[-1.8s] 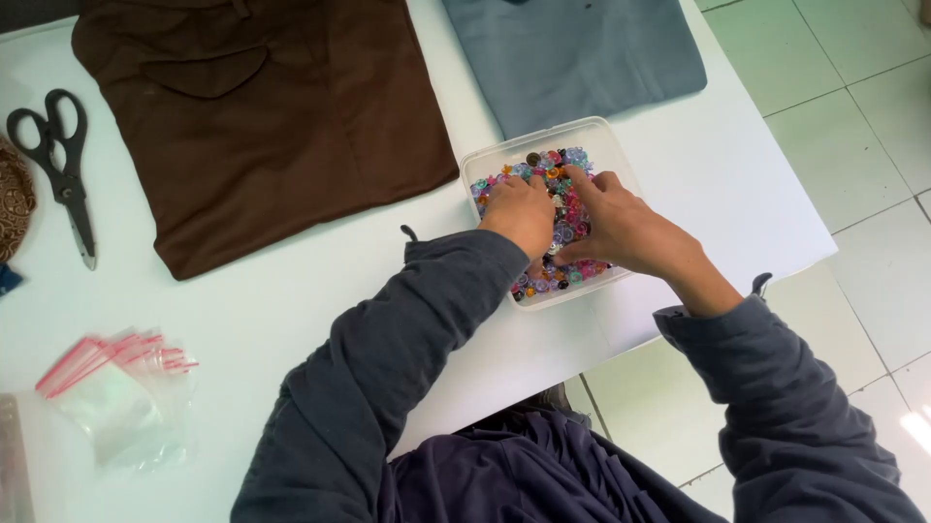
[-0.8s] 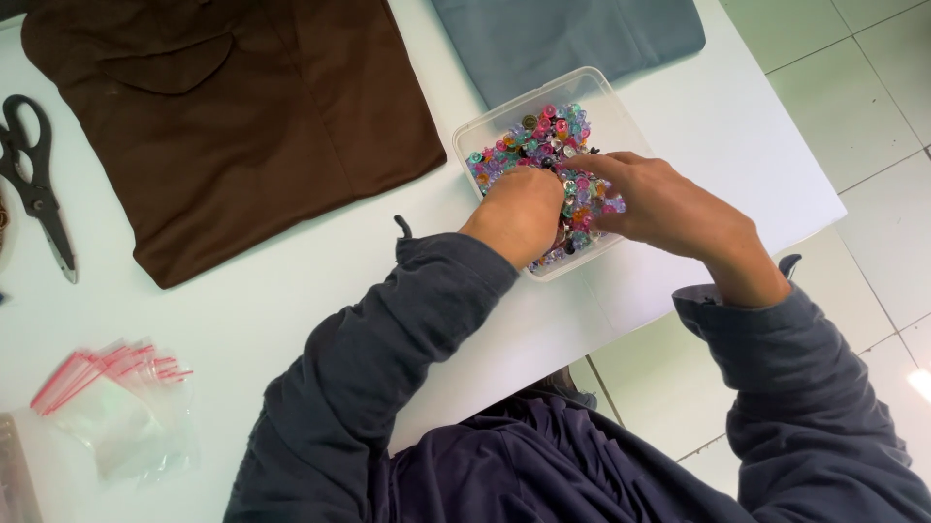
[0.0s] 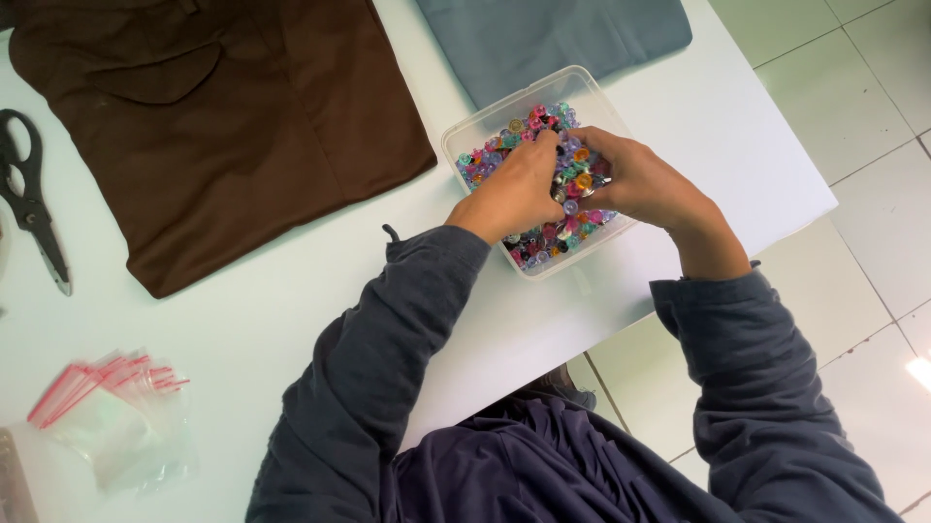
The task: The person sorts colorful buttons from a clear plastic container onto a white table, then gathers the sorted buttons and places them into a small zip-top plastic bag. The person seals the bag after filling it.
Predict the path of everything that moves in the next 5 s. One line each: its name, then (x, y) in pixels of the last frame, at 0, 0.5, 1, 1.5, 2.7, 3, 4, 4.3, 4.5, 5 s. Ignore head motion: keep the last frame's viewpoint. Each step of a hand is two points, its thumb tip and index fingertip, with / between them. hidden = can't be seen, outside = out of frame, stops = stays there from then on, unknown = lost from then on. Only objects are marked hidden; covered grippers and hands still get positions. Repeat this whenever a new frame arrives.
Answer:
small black button: hidden hidden hidden hidden (488, 181) (395, 270) (379, 280) stops
left hand: (554, 213)/(548, 145) (514, 196)/(516, 182) (556, 224)/(562, 159) (523, 172)/(556, 165) (482, 193)/(486, 166) (380, 277)/(381, 254) (366, 291)/(348, 245) (364, 290)/(347, 247) (364, 289)/(352, 249) (349, 278)/(345, 250)
right hand: (565, 213)/(550, 144) (611, 193)/(575, 155) (594, 193)/(550, 149) (608, 187)/(587, 173) (483, 194)/(480, 140) (391, 281)/(368, 249) (378, 288)/(375, 278) (374, 283)/(368, 277) (377, 280)/(372, 277) (384, 282)/(374, 279)

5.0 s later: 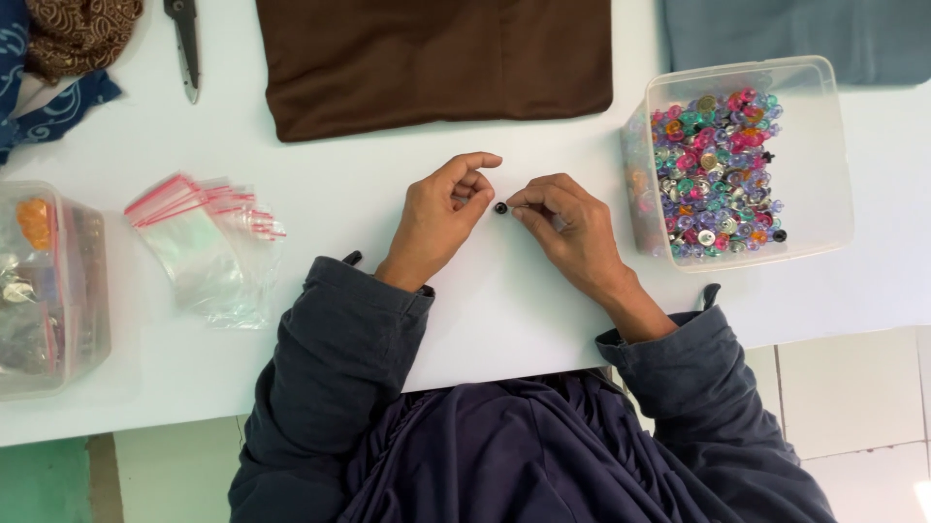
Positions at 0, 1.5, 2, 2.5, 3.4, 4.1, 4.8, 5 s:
small black button: hidden (780, 141) (763, 145) (555, 182) (523, 200) (513, 209) stops
left hand: (484, 194)/(494, 163) (731, 140)/(726, 148) (767, 145)/(762, 127) (556, 200)/(562, 166) (519, 214)/(526, 195) (497, 222)/(499, 205) (642, 198)/(661, 188) (746, 196)/(766, 188)
right hand: (519, 211)/(513, 204) (783, 149)/(786, 142) (747, 152)/(759, 141) (562, 188)/(561, 176) (533, 198)/(534, 197) (527, 207)/(527, 204) (659, 257)/(651, 247) (833, 210)/(811, 187)

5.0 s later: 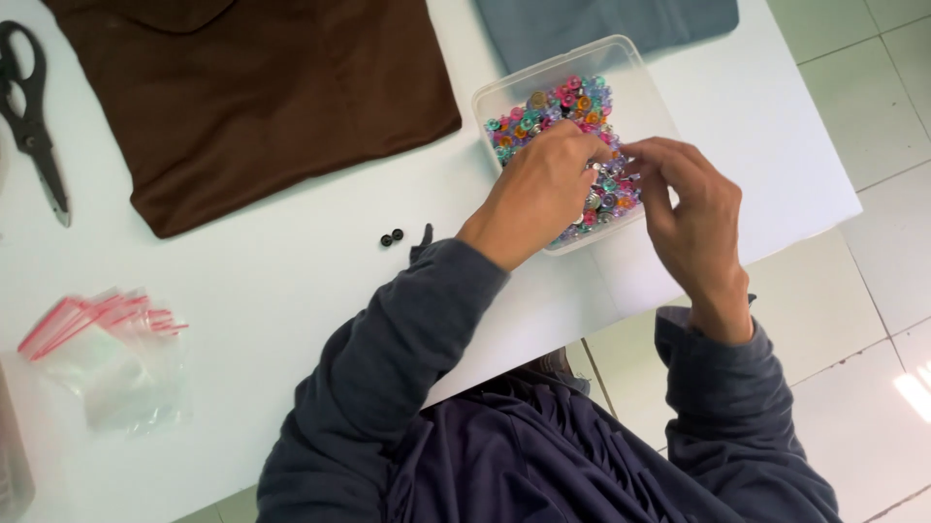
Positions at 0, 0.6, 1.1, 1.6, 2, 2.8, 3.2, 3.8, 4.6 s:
small black button: hidden hidden hidden hidden hidden (614, 137) (599, 155) (427, 226) (405, 235)
left hand: (590, 169)/(605, 157) (582, 184)/(583, 165) (595, 170)/(610, 146) (582, 159)/(608, 141) (560, 137)/(578, 130) (591, 131)/(616, 104) (600, 155)/(606, 113) (419, 237)/(426, 180) (403, 247)/(395, 233)
right hand: (652, 163)/(625, 149) (635, 170)/(606, 148) (637, 162)/(611, 134) (645, 162)/(610, 131) (629, 157)/(608, 149) (601, 148)/(611, 125) (582, 167)/(600, 149) (434, 232)/(423, 225) (408, 234)/(398, 229)

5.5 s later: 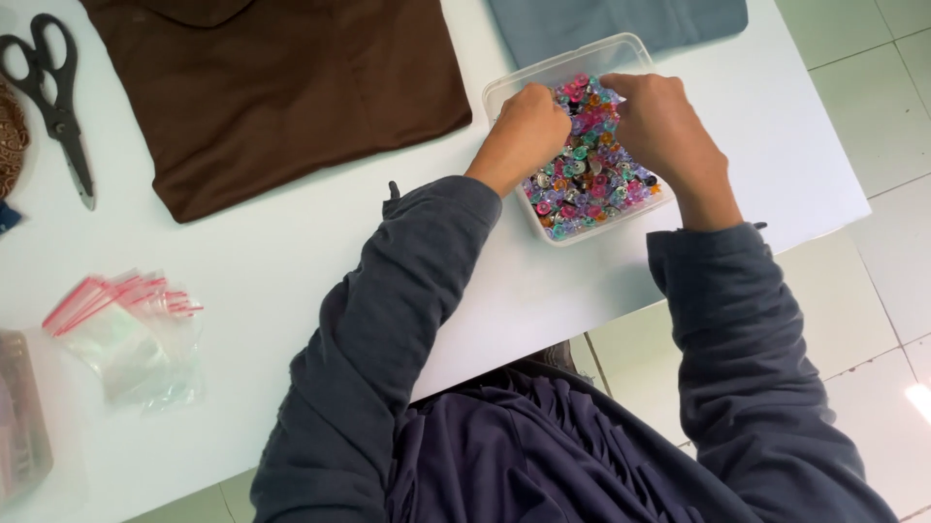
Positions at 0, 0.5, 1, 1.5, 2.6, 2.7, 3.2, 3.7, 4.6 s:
small black button: hidden hidden hidden hidden (607, 146) (606, 147) (518, 180) (438, 215) (419, 215)
left hand: (543, 116)/(548, 127) (575, 69)/(561, 97) (614, 123)/(601, 167) (594, 174)/(597, 176) (587, 149)/(602, 127) (600, 150)/(607, 126) (513, 173)/(503, 129) (407, 240)/(398, 196) (408, 227)/(402, 202)
right hand: (635, 109)/(605, 80) (622, 118)/(571, 94) (660, 147)/(610, 136) (619, 177)/(609, 166) (607, 152)/(616, 115) (594, 155)/(608, 112) (507, 185)/(506, 160) (430, 226)/(420, 212) (425, 237)/(411, 222)

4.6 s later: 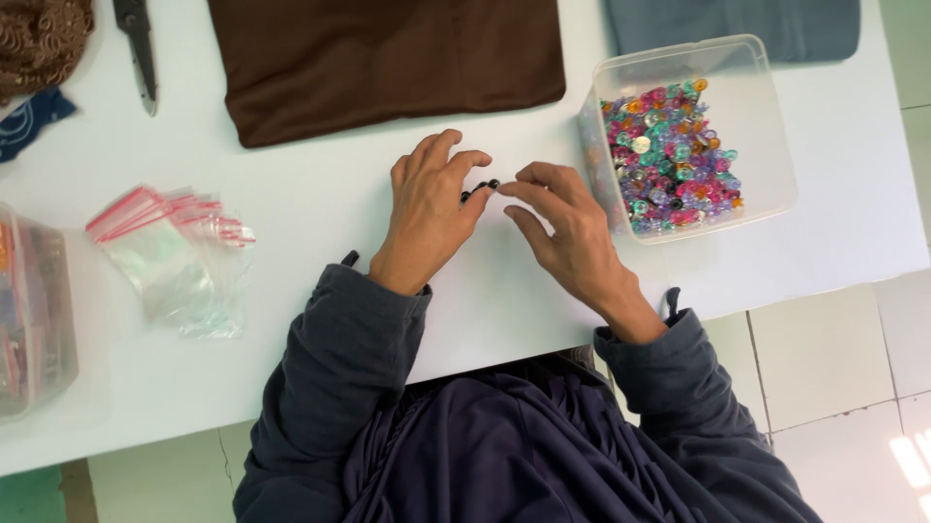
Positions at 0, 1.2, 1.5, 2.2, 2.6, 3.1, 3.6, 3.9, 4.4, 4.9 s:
small black button: hidden (694, 169) (688, 166) (486, 202) (477, 210) (478, 221) stops
left hand: (485, 194)/(485, 166) (695, 157)/(672, 178) (698, 152)/(686, 169) (471, 209)/(474, 196) (456, 218)/(452, 192) (468, 173)/(477, 159) (652, 183)/(660, 203) (676, 191)/(672, 195) (695, 174)/(711, 153) (709, 165)/(740, 133)
right hand: (510, 207)/(502, 188) (691, 176)/(712, 152) (689, 167)/(705, 151) (490, 208)/(488, 195) (481, 211)/(478, 201) (551, 212)/(547, 201) (722, 188)/(714, 174) (701, 206)/(703, 197) (715, 166)/(718, 161) (727, 163)/(727, 150)

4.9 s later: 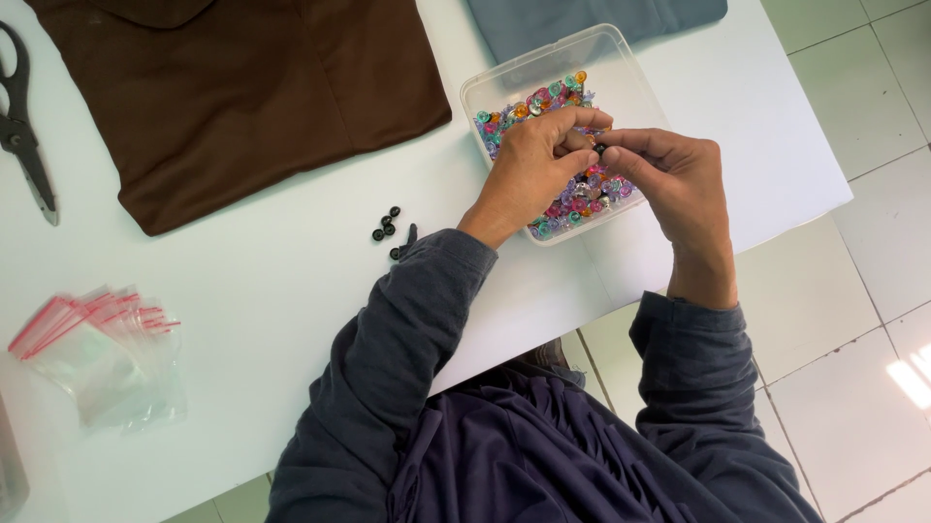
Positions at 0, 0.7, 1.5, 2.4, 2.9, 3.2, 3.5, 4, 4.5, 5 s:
small black button: (396, 253) (396, 253) hidden (371, 262) (384, 238) stops
small black button: (599, 148) (603, 155) (539, 172) (417, 224) (412, 224) (411, 224) (410, 224) (406, 226) stops
left hand: (590, 156)/(607, 120) (585, 148)/(606, 114) (526, 164)/(539, 130) (366, 275)/(359, 259) (381, 251)/(371, 238) (381, 249)/(370, 234) (380, 251)/(366, 233) (457, 197)/(451, 191) (573, 172)/(573, 180) (563, 203)/(551, 142)
right hand: (601, 153)/(599, 139) (591, 166)/(616, 127) (530, 181)/(542, 159) (412, 234)/(400, 225) (408, 234)/(398, 224) (408, 234)/(397, 220) (410, 235)/(398, 219) (475, 250)/(467, 241) (616, 176)/(594, 181) (610, 178)/(579, 138)

